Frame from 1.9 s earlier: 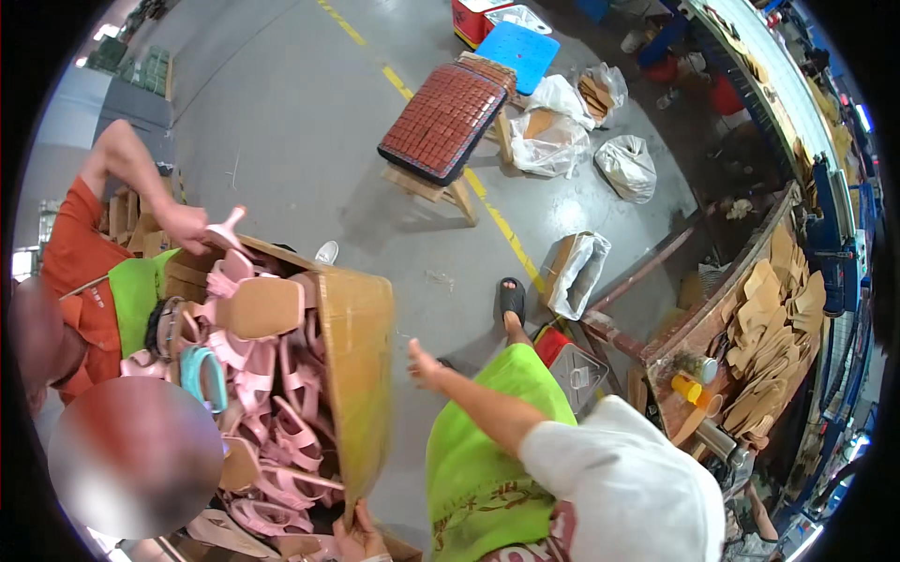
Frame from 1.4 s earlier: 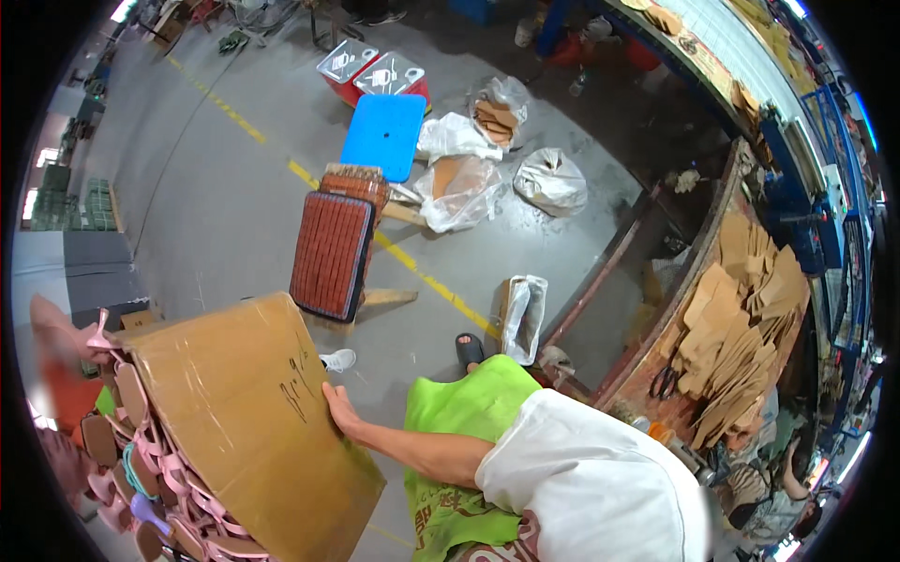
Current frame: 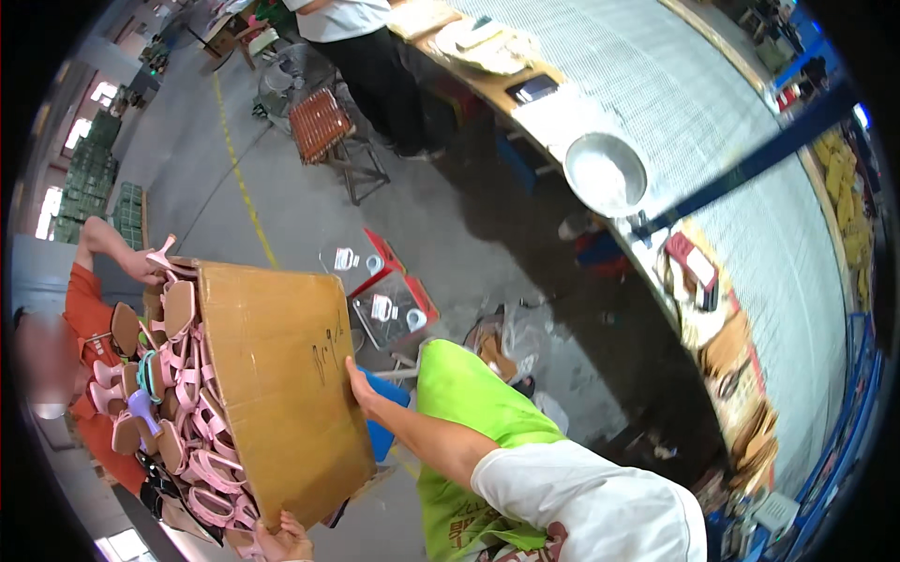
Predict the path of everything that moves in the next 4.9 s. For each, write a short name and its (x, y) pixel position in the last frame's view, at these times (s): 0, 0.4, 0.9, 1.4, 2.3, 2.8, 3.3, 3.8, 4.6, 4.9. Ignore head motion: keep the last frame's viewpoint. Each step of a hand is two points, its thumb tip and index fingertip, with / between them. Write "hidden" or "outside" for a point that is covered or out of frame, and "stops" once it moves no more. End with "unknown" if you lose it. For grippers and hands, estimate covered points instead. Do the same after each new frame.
cardboard box of sandals: (253, 393) (289, 334) (295, 334) (297, 351) (310, 344) (312, 324) stops
black mule sandal: hidden hidden hidden hidden hidden (262, 408) (264, 400) (223, 399) (640, 1) (701, 79)
black mule sandal: hidden hidden hidden hidden hidden (253, 465) (245, 469) (200, 480) outside outside
left hand: (261, 516)/(272, 506) (307, 388)/(326, 370) (257, 340)/(277, 306) (314, 288)/(334, 280) (349, 314)/(369, 294) (292, 491)/(287, 516) (278, 447)/(303, 461) (223, 457)/(228, 455) outside outside
right hand: (346, 358)/(342, 371) (372, 252)/(369, 277) (361, 212)/(368, 237) (365, 228)/(376, 250) (326, 207)/(336, 225) (253, 251)/(248, 250) (259, 429)/(264, 390) (202, 404)/(208, 397) outside (697, 79)/(710, 76)

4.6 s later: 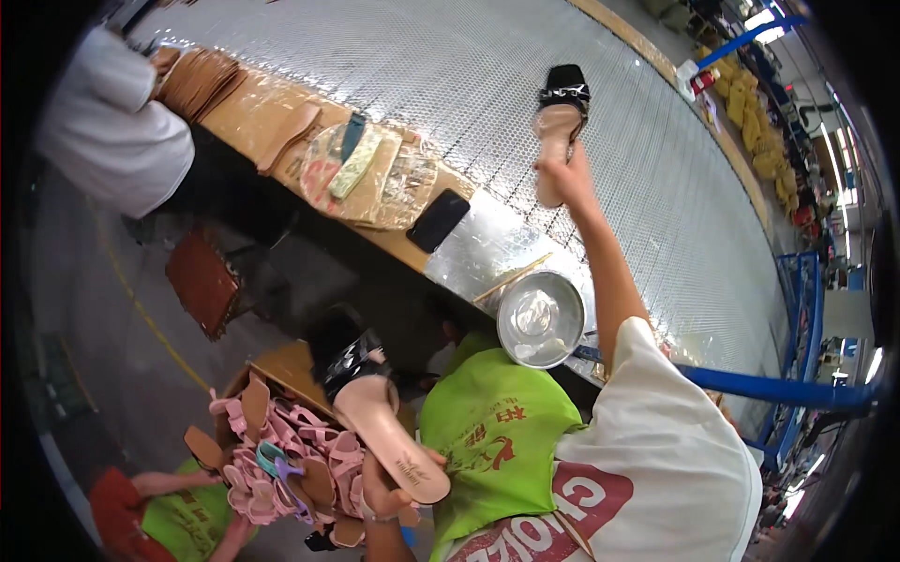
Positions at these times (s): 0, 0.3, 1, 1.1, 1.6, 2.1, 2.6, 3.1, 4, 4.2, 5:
black mule sandal: (558, 133) (607, 139) (583, 170) (600, 184) (612, 193) stops
black mule sandal: (377, 407) (503, 152) (533, 128) (553, 141) (568, 152) stops
pink heeled sandal: (422, 511) (422, 511) (422, 511) (422, 511) (422, 511) (426, 517) (423, 526) (365, 466) (543, 109) (537, 105) (514, 196)
pink heeled sandal: hidden hidden hidden hidden (371, 533) (396, 525) (392, 536) (350, 542) (486, 76) (468, 78) (511, 112)
left hand: (410, 499)/(404, 429) (533, 214)/(492, 165) (538, 154)/(535, 156) (553, 161)/(551, 165) (455, 431)/(446, 424) (405, 545)/(396, 544) outside outside (495, 90)/(491, 83) (461, 91)/(456, 85) (390, 480)/(385, 477)
right hand: (543, 159)/(559, 139) (604, 164)/(619, 155) (573, 190)/(579, 189) (581, 198)/(585, 204) (476, 252)/(471, 245) (426, 506)/(433, 484) (419, 520)/(422, 501) (402, 482)/(385, 467) (534, 115)/(534, 115) (514, 115)/(535, 118) (353, 454)/(348, 449)

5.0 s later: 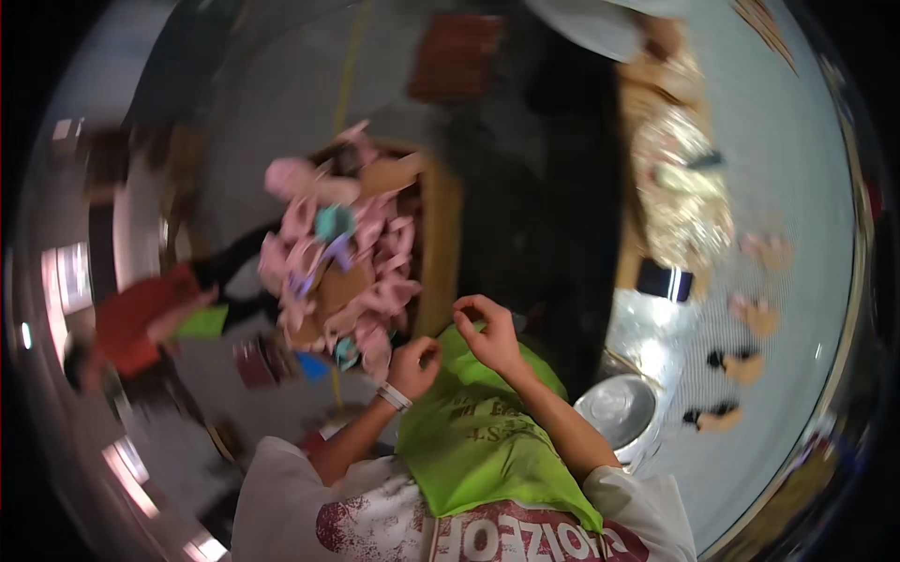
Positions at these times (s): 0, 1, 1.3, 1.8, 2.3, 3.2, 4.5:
pink heeled sandal: hidden (380, 384) (359, 395) (332, 382) (519, 315) (762, 195) (756, 220)
pink sandal with buckle strap: hidden (257, 317) (268, 300) (226, 286) (346, 278) (789, 363) (855, 311)
pink heeled sandal: hidden hidden hidden hidden hidden (743, 343) (758, 202)
left hand: (441, 359)/(440, 353) (340, 419)/(344, 417) (317, 432)/(323, 429) (295, 414)/(303, 410) (361, 337)/(372, 321) (767, 215)/(764, 206) (800, 146)/(805, 156)
right hand: (464, 315)/(463, 306) (256, 318)/(255, 289) (268, 289)/(270, 282) (223, 279)/(227, 268) (387, 286)/(368, 256) (794, 389)/(788, 377) (859, 307)/(853, 293)

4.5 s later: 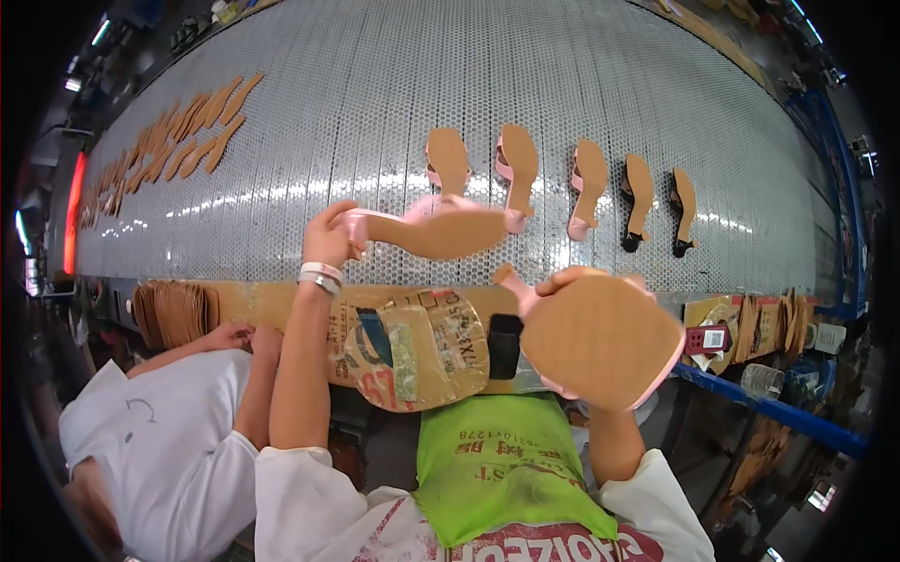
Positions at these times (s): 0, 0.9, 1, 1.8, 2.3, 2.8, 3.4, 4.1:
pink sandal with buckle strap: (598, 337) (581, 291) (675, 213) (714, 209) hidden hidden hidden hidden
pink heeled sandal: (433, 229) (380, 172) (489, 175) stops
purple heeled sandal: (512, 550) (512, 550) (512, 550) (512, 550) (512, 550) (515, 547) (507, 549) (487, 547)
left hand: (346, 233)/(355, 207) (392, 201)/(382, 185) (410, 199)/(402, 182) (429, 333)/(426, 332) (519, 525)/(512, 522) outside outside outside
right hand: (597, 306)/(568, 274) (603, 356)/(639, 319) (684, 262)/(712, 248) (715, 232)/(718, 225) (678, 184)/(671, 177) outside outside/(439, 561) outside/(440, 561)

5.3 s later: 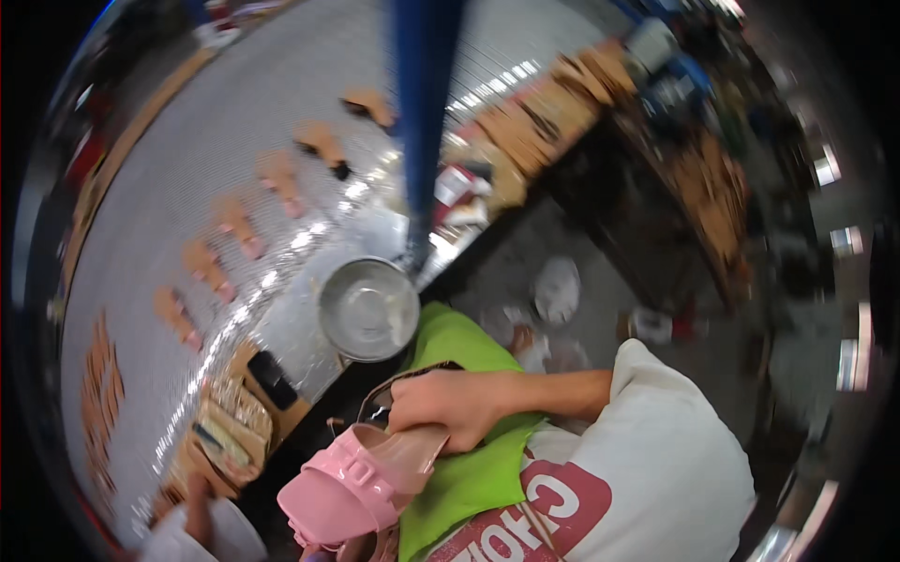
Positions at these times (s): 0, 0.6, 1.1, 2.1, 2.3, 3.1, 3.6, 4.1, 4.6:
purple heeled sandal: hidden (344, 451) (544, 238) (510, 20) (501, 24) (494, 9) (485, 11) (488, 18) (500, 22)
pink mule sandal: hidden (390, 385) (524, 218) (470, 47) (523, 23) stops
pink mule sandal: hidden (430, 463) (626, 218) (536, 13) (548, 6) (553, 25) (526, 21) (529, 27) (535, 21)
pink sandal with buckle strap: (363, 481) (652, 352) (680, 163) (615, 3) outside (550, 13) stops
black ankle-strap sandal: (401, 393) (589, 340) (634, 139) (584, 5) outside stops
left hand: (390, 487)/(365, 461) (392, 463)/(385, 412) (588, 228)/(576, 193) (505, 13)/(498, 12) (497, 13)/(492, 17) (491, 6)/(486, 2) (496, 22)/(492, 18) (512, 29)/(508, 30) (529, 33)/(520, 23)
right hand: (430, 450)/(403, 433) (620, 396)/(630, 372) (668, 185)/(669, 171) (602, 12)/(602, 6) (580, 1)/outside (559, 22)/(564, 16) (549, 27)/(541, 20) (551, 29)/(557, 30) (553, 22)/(556, 27)

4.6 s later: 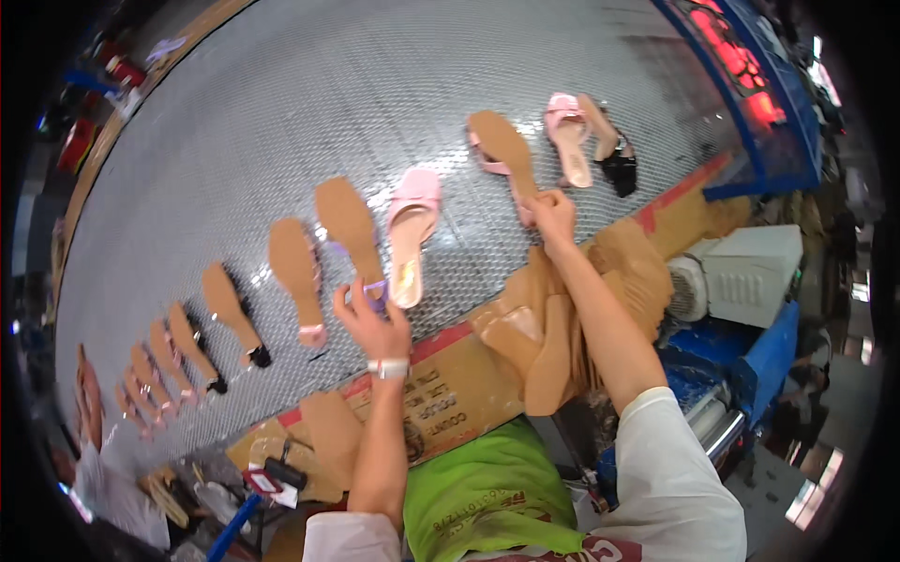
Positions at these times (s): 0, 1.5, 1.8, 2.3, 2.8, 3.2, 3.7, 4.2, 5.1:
purple heeled sandal: (352, 236) (384, 225) (384, 225) (384, 225) (384, 225) (384, 225) (384, 225) hidden hidden
pink mule sandal: (505, 162) (525, 150) (525, 150) (525, 150) (525, 150) (525, 150) (525, 150) hidden hidden
black ankle-strap sandal: (609, 146) (634, 121) (681, 104) (610, 119) (590, 118) (620, 177) hidden hidden hidden
left hand: (395, 300)/(369, 280) (462, 236)/(456, 225) (453, 308)/(450, 302) (413, 359)/(409, 353) (384, 424)/(379, 416) (400, 560)/(394, 551) outside outside outside
right hand: (534, 188)/(542, 198) (661, 149)/(666, 145) (690, 101)/(692, 95) (605, 119)/(615, 102) (605, 149)/(605, 142) (594, 165)/(596, 158) outside/(262, 552) outside outside

